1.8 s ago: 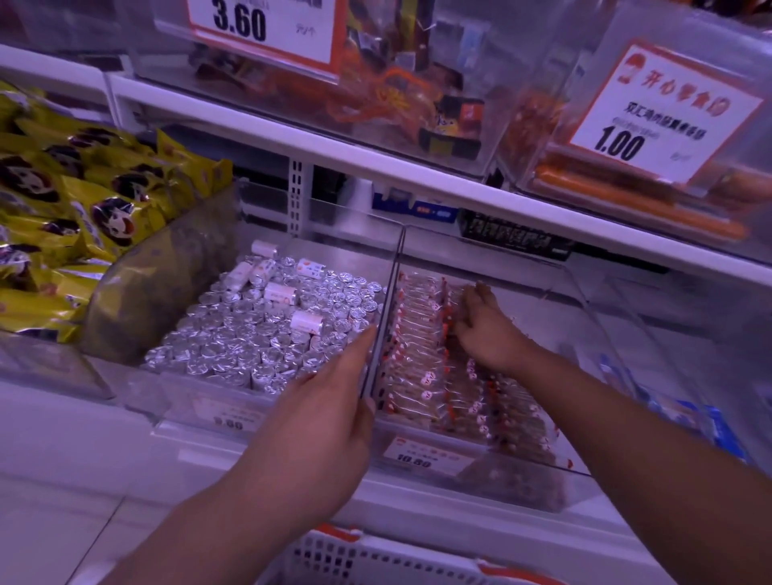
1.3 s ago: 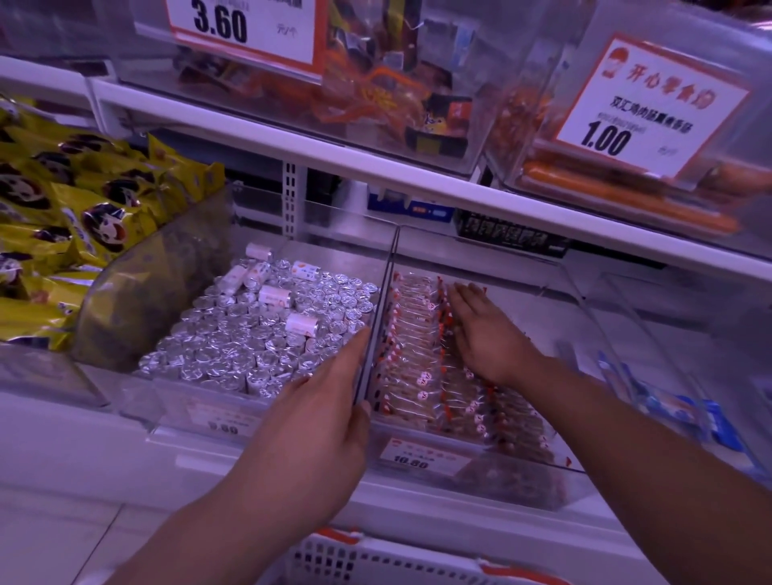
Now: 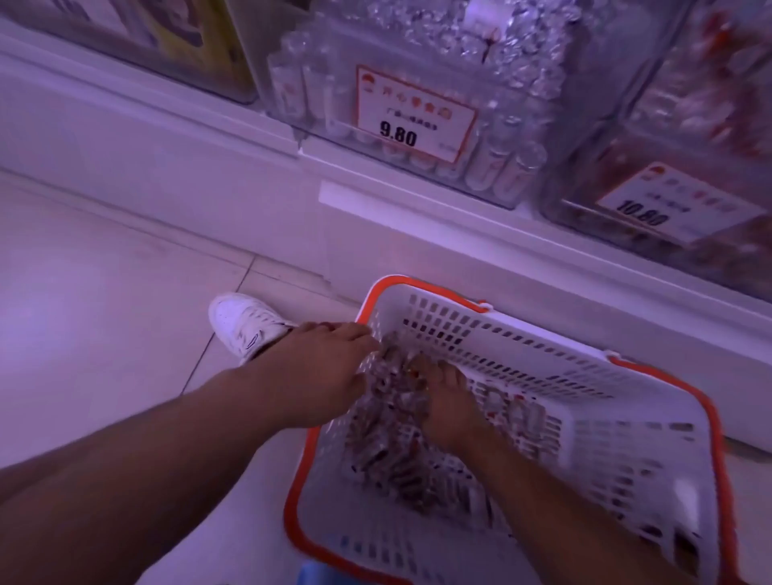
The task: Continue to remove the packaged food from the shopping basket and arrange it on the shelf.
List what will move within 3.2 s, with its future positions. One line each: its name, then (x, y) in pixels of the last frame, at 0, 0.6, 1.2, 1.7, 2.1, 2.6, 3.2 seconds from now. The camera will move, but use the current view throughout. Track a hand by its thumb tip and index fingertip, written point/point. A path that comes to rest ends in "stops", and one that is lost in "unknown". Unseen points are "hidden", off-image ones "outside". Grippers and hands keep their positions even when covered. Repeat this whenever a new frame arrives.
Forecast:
bunch of clear-wrapped brown snacks: (404, 392) (384, 389) (406, 405) (660, 369) outside (758, 327) outside
left hand: (363, 379)/(379, 348) (367, 370)/(384, 352) (364, 371)/(385, 337) (648, 335)/(657, 296) (744, 313)/(762, 353) (698, 325)/(715, 265) outside
right hand: (412, 410)/(427, 359) (374, 390)/(391, 352) (423, 402)/(417, 389) (645, 363)/(582, 321) outside (771, 328)/(761, 312) (715, 330)/outside

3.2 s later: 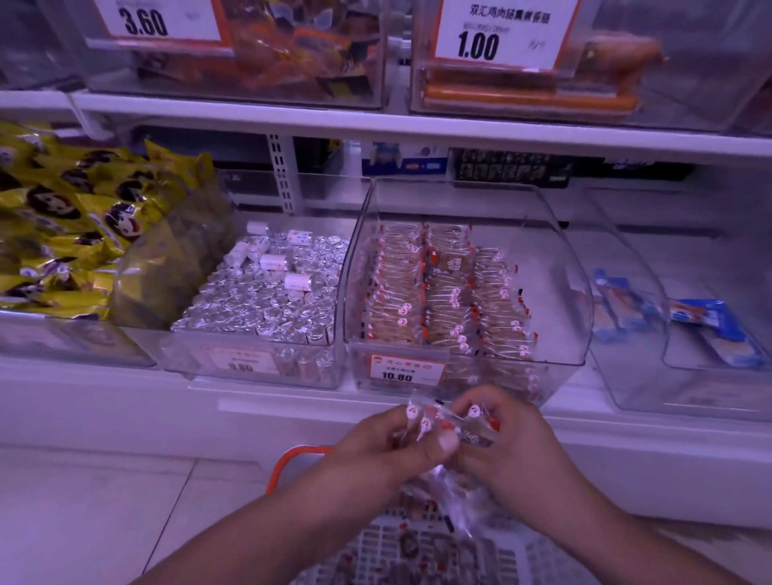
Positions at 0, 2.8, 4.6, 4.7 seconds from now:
bunch of clear-wrapped brown snacks: (444, 449) hidden hidden (455, 316)

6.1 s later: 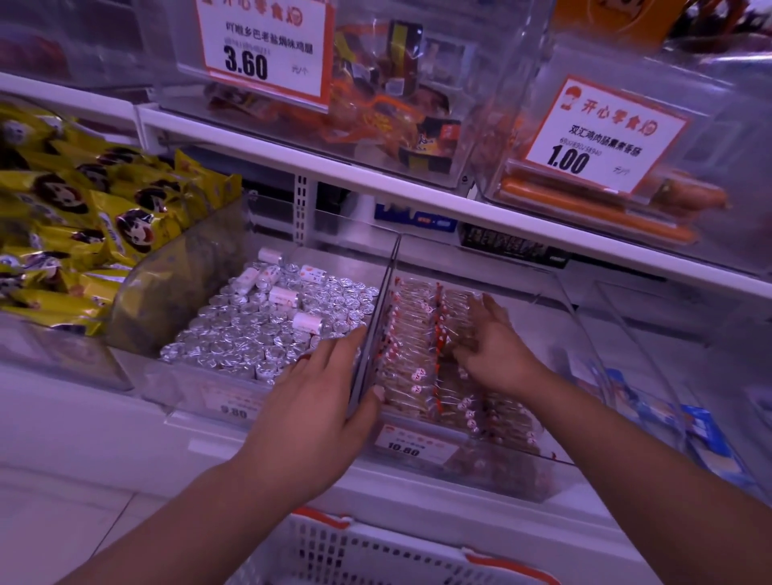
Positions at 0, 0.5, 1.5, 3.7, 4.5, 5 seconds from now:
bunch of clear-wrapped brown snacks: hidden hidden outside (400, 522) (384, 539) (411, 566)
left hand: (379, 385)/(368, 322) outside outside (425, 556)/(416, 519) (427, 555)/(395, 519) (469, 582)/(430, 550)
right hand: (457, 349)/(470, 296) outside outside (417, 526)/(418, 504) outside/(377, 521) (459, 494)/(432, 537)

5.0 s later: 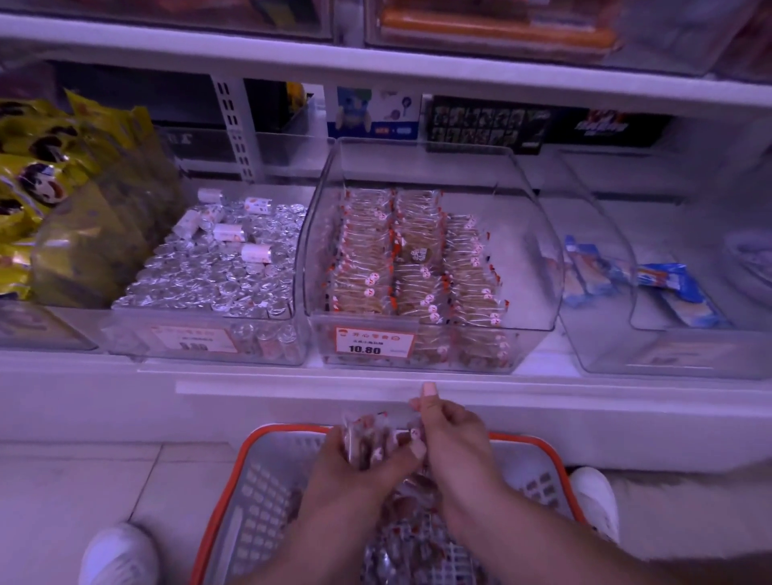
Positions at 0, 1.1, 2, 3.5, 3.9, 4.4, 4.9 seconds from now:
bunch of clear-wrapped brown snacks: (384, 446) (357, 426) (347, 427) (423, 328) (423, 252) (420, 265) (416, 263)
left hand: (430, 447)/(401, 431) (380, 428)/(346, 401) (386, 419)/(359, 396) (380, 346)/(417, 309) (295, 290)/(286, 250) (308, 308)/(298, 268) (305, 307)/(298, 266)
right hand: (425, 381)/(406, 422) (405, 423)/(404, 380) (368, 447)/(357, 420) (440, 329)/(386, 314) (416, 271)/(401, 219) (415, 302)/(406, 238) (410, 299)/(403, 229)

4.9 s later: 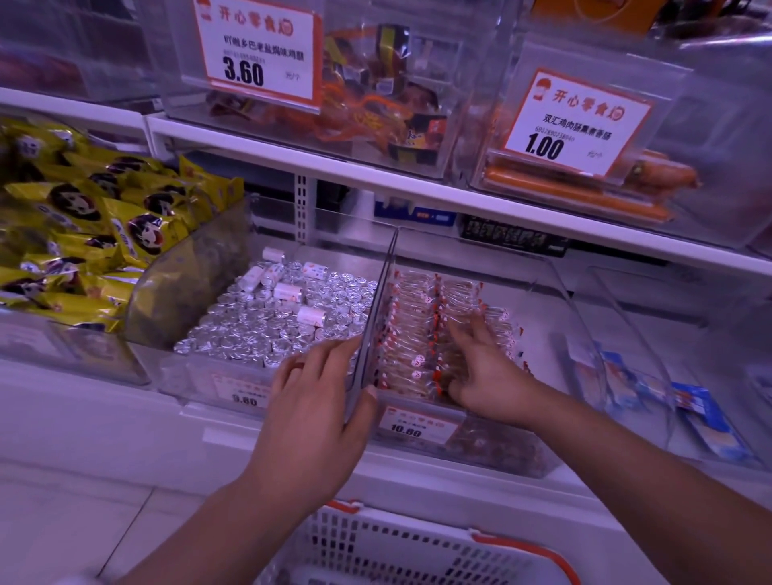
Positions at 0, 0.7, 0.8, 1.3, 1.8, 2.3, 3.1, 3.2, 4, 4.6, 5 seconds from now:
bunch of clear-wrapped brown snacks: hidden hidden hidden outside outside outside (447, 517) (441, 516) (415, 477) (422, 504) (425, 500)
left hand: (371, 385)/(363, 341) (350, 400)/(352, 348) (342, 439)/(357, 390) outside outside outside/(261, 571) (394, 512)/(413, 495) (410, 475)/(437, 501) (396, 444)/(402, 430) (427, 477)/(432, 466) (423, 448)/(454, 472)
right hand: (448, 383)/(448, 316) (469, 381)/(466, 314) (509, 371)/(499, 324) outside outside outside (466, 515)/(470, 469) (464, 513)/(455, 468) (458, 493)/(447, 458) (486, 495)/(465, 481) (453, 509)/(455, 465)

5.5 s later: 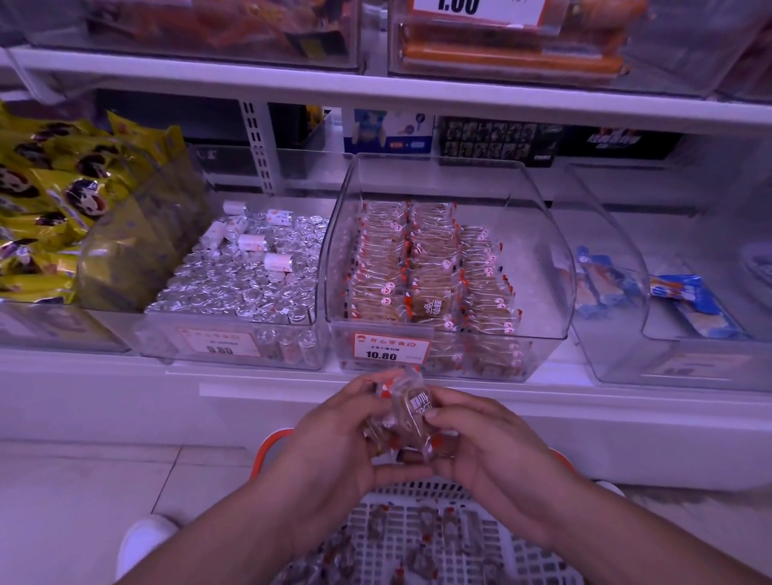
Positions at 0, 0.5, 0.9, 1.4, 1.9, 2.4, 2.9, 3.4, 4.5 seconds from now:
bunch of clear-wrapped brown snacks: (402, 416) (395, 421) (473, 287) (441, 293) (434, 289) (434, 296) hidden hidden hidden
left hand: (402, 414)/(418, 379) (369, 357)/(419, 376) (318, 305)/(333, 282) (321, 314)/(320, 276) (320, 317)/(321, 278) (324, 338)/(328, 303) (339, 502)/(354, 489) (347, 578)/(347, 528) (360, 584)/(366, 523)
right hand: (424, 417)/(395, 397) (404, 423)/(377, 416) (476, 295)/(479, 258) (443, 332)/(420, 268) (432, 322)/(414, 279) (444, 322)/(425, 299) (408, 520)/(395, 505) outside/(405, 555) (406, 579)/(398, 533)

